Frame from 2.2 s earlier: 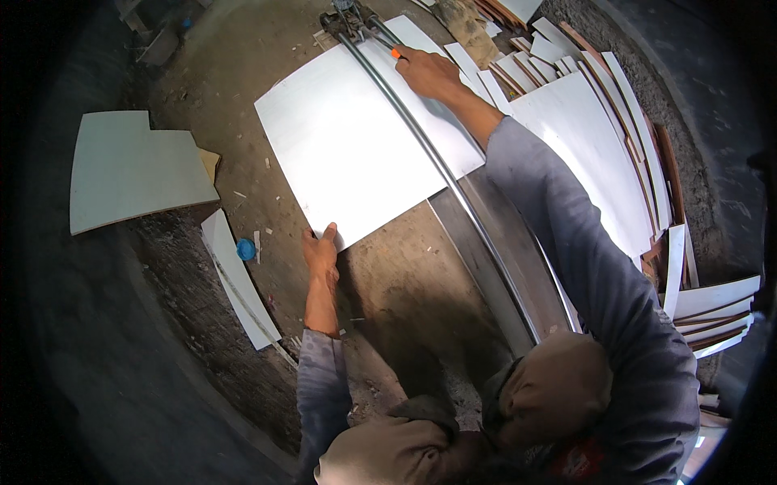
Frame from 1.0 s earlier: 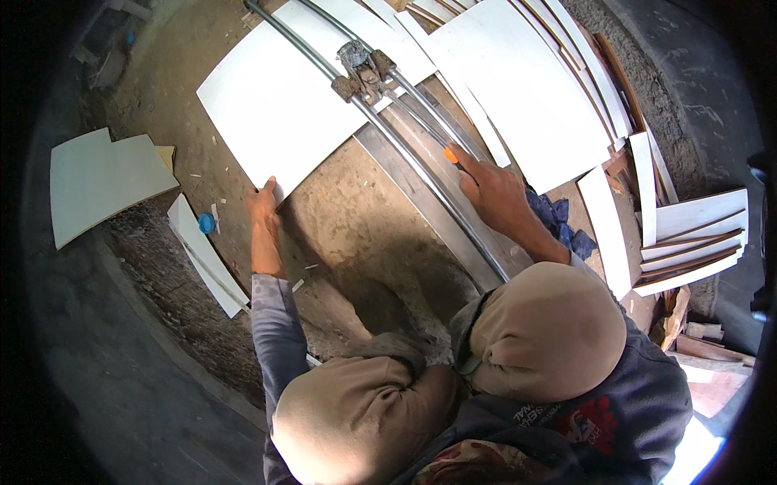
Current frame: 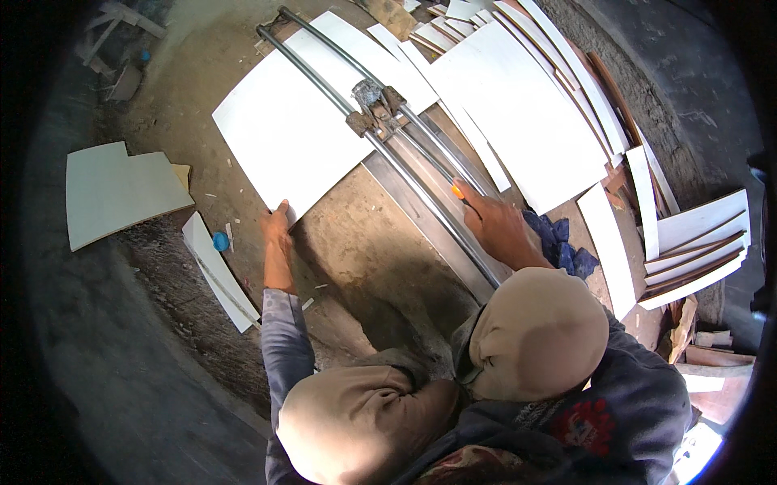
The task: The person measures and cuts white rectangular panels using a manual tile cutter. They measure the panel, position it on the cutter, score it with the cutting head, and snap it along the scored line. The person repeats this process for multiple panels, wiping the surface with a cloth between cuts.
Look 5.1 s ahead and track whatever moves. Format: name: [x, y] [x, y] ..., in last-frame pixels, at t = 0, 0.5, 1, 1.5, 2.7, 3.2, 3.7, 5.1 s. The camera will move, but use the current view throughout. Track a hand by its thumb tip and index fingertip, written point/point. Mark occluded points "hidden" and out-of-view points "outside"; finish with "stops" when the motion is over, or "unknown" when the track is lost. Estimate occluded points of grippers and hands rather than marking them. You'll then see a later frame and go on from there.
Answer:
white rectangular tile: [308, 121] [307, 129] [297, 129] [302, 127] [296, 127] [297, 149] [282, 153] [227, 317]
tile cutter head with orange and black handle: [427, 155] [331, 60] [296, 33] [290, 19] [297, 30] stops
left hand: [286, 199]/[273, 206] [289, 203]/[273, 212] [292, 205]/[278, 210] [292, 205]/[278, 207] [290, 204]/[279, 208] [281, 228]/[272, 232] [259, 220]/[259, 226] [223, 392]/[234, 388]
right hand: [470, 210]/[462, 177] [355, 83]/[350, 70] [312, 46]/[314, 37] [298, 19]/[306, 19] [307, 42]/[321, 46] [312, 69]/[323, 61] [344, 152]/[364, 125] [311, 310]/[303, 311]

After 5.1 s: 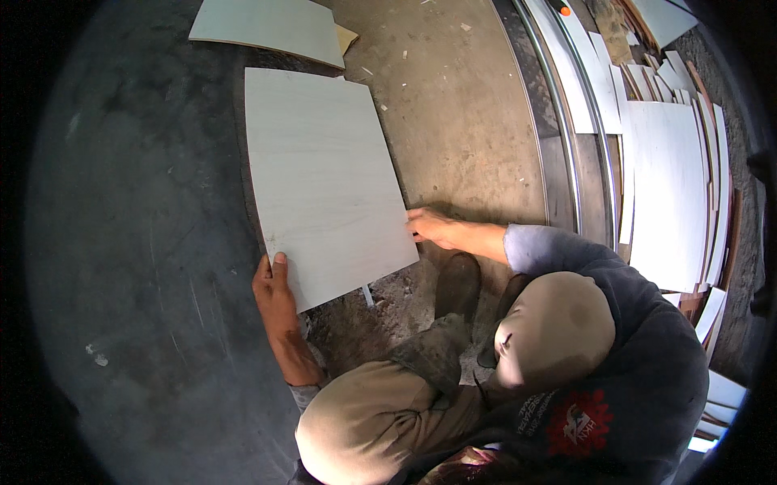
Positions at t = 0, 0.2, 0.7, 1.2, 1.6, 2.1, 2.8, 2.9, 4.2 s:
white rectangular tile: [325, 184] [324, 184] [330, 184] [341, 192] [378, 187] [369, 183] [326, 200] [325, 202] [315, 208]
metal measuring tape strip: [368, 296] [368, 296] [368, 296] [368, 296] [331, 182] [314, 211] [169, 433] [164, 439] [173, 293]
left hand: [279, 253]/[290, 255] [278, 249]/[288, 261] [293, 260]/[301, 263] [357, 281]/[349, 264] [350, 218]/[336, 217] [322, 244]/[316, 240] outside unknown
right hand: [404, 228]/[393, 224] [399, 233]/[388, 227] [407, 218]/[404, 212] [372, 156]/[381, 155] [343, 180]/[353, 149] [337, 179]/[351, 151] [278, 206]/[293, 147] [274, 207]/[288, 146] [271, 224]/[244, 199]

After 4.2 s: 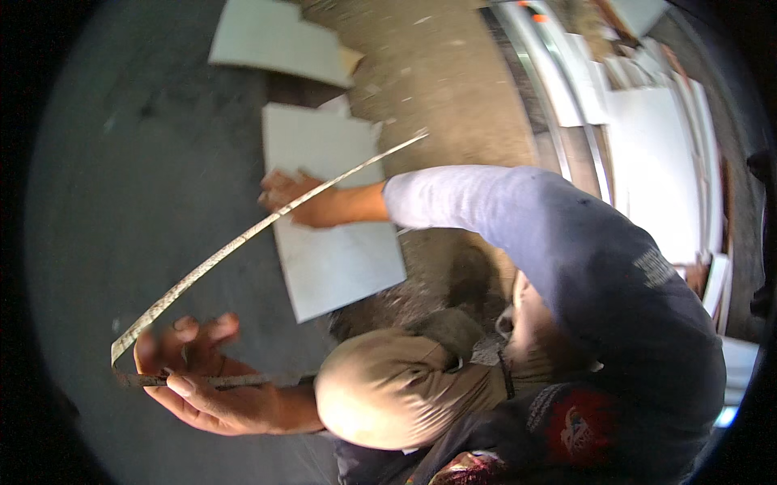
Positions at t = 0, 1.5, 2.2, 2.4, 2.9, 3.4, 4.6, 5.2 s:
white rectangular tile: [331, 209] [323, 188] stops
large glossy white tile: hidden hidden hidden hidden hidden hidden outside [419, 474]
metal measuring tape strip: [212, 261] [524, 51] outside outside outside [518, 28] [393, 3] outside
left hand: [162, 380]/[141, 321] [459, 164]/[472, 163] [378, 176]/[387, 188] [301, 185]/[324, 200] [227, 88]/[237, 93] [261, 49]/[252, 57] outside outside
right hand: [293, 223]/[267, 200] [507, 56]/[490, 65] outside outside outside [531, 53]/[521, 59] outside/[368, 5] outside

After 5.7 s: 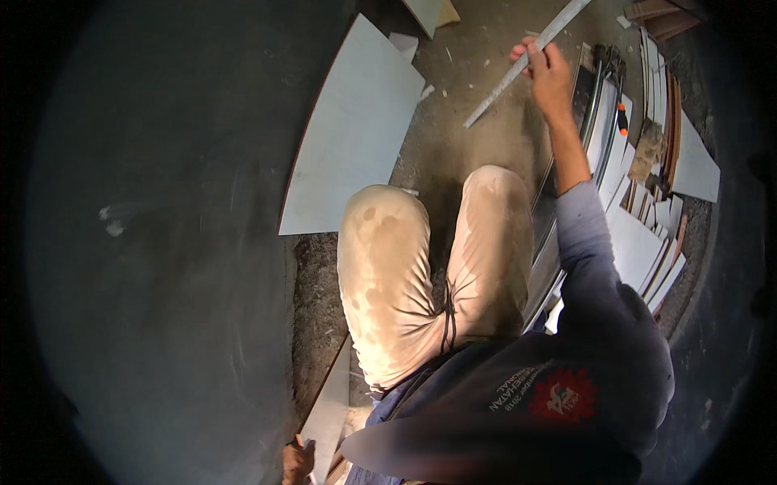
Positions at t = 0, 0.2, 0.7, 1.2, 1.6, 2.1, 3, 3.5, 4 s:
large glossy white tile: [328, 406] [338, 409] [344, 446] [309, 481] [311, 482] [314, 482] hidden [514, 261] [532, 253]
metal measuring tape strip: [534, 48] [528, 48] hidden hidden hidden hidden [629, 360] [592, 396] [580, 351]
left hand: [313, 443]/[301, 437] [325, 440]/[311, 436] [323, 482]/[322, 470] outside outside outside unknown
right hand: [532, 45]/[523, 41] [553, 30]/[543, 27] unknown

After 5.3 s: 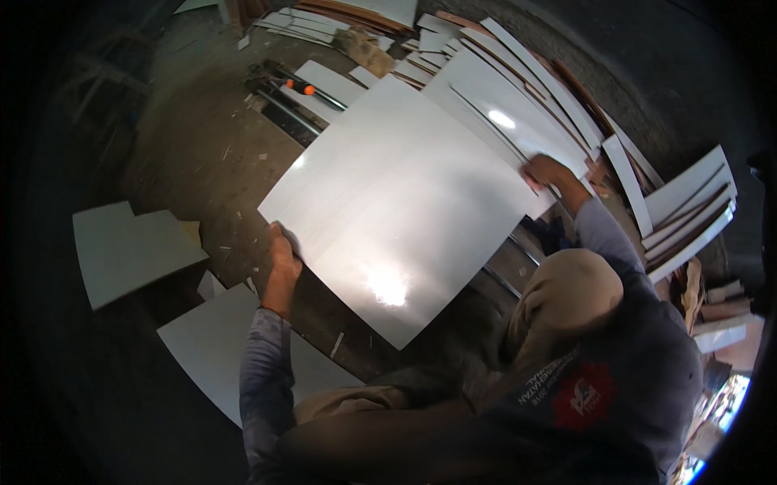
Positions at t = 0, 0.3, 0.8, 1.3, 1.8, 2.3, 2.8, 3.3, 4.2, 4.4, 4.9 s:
large glossy white tile: [401, 209] [398, 207] [393, 206] [388, 202] [394, 204] [399, 207] [395, 208] [388, 210] [381, 215] [395, 211] [396, 214]
narrow white tile offcut: [328, 91] [328, 91] [328, 91] [328, 91] [360, 79] [444, 58] [603, 70] [627, 97] hidden hidden hidden
metal measuring tape strip: [516, 148] [557, 234] stops
dark blue cloth: [546, 233] [546, 233] [546, 233] [546, 233] [546, 233] [546, 233] [546, 233] [546, 233] [546, 233] [546, 233] [589, 222]
left hand: [272, 223]/[285, 225] [282, 233]/[291, 230] [296, 247]/[297, 239] [296, 245]/[297, 240] [293, 247]/[294, 240] [287, 244]/[289, 238] [283, 241]/[286, 236] [282, 240]/[285, 235] [279, 241]/[282, 234] [283, 241]/[289, 236] [287, 244]/[289, 238]
right hand: [523, 178]/[536, 185] [497, 129]/[502, 126] [411, 98]/[405, 99] [416, 107]/[407, 105] [415, 89]/[414, 93] [481, 57]/[481, 57] [642, 96]/[642, 90] [658, 124]/[659, 120] [617, 184]/[621, 181] [573, 272]/[578, 264] [620, 214]/[613, 209]

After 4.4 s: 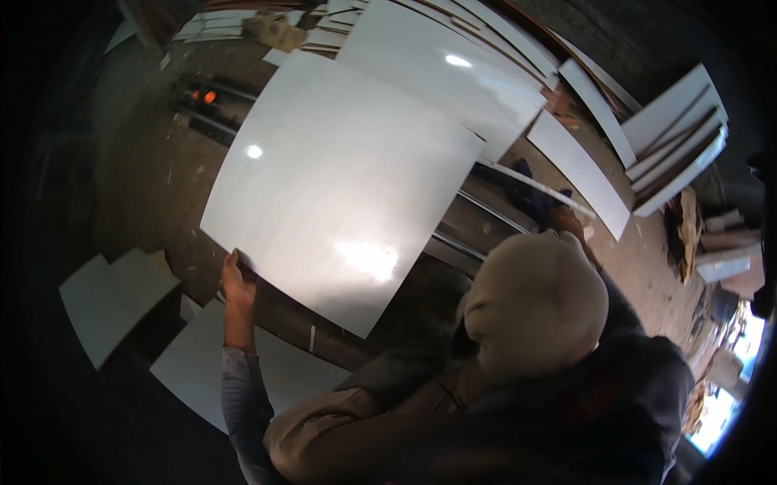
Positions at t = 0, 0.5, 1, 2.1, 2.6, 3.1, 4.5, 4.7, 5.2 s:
large glossy white tile: [340, 188] [341, 190] [340, 190] [336, 188] [336, 189] [337, 193] [332, 186] [324, 193] [323, 200]
dark blue cloth: [528, 196] [553, 162] [627, 159] [339, 185] [317, 36] [374, 201] [327, 15] [315, 72] [230, 221]
left hand: [235, 249]/[240, 242] [239, 251]/[240, 244] [237, 252]/[240, 245] [245, 254]/[245, 251] [245, 254]/[243, 251] [241, 251]/[241, 249] [245, 263]/[252, 248] [245, 267]/[258, 250] [236, 290]/[260, 249]
right hand: [550, 217]/[555, 207] [592, 148]/[583, 142] [655, 129]/[633, 122] [343, 215]/[317, 198] [306, 42]/[310, 18] [417, 189]/[396, 211] [316, 15]/[321, 4] [292, 80]/[288, 64] [229, 233]/[218, 226]

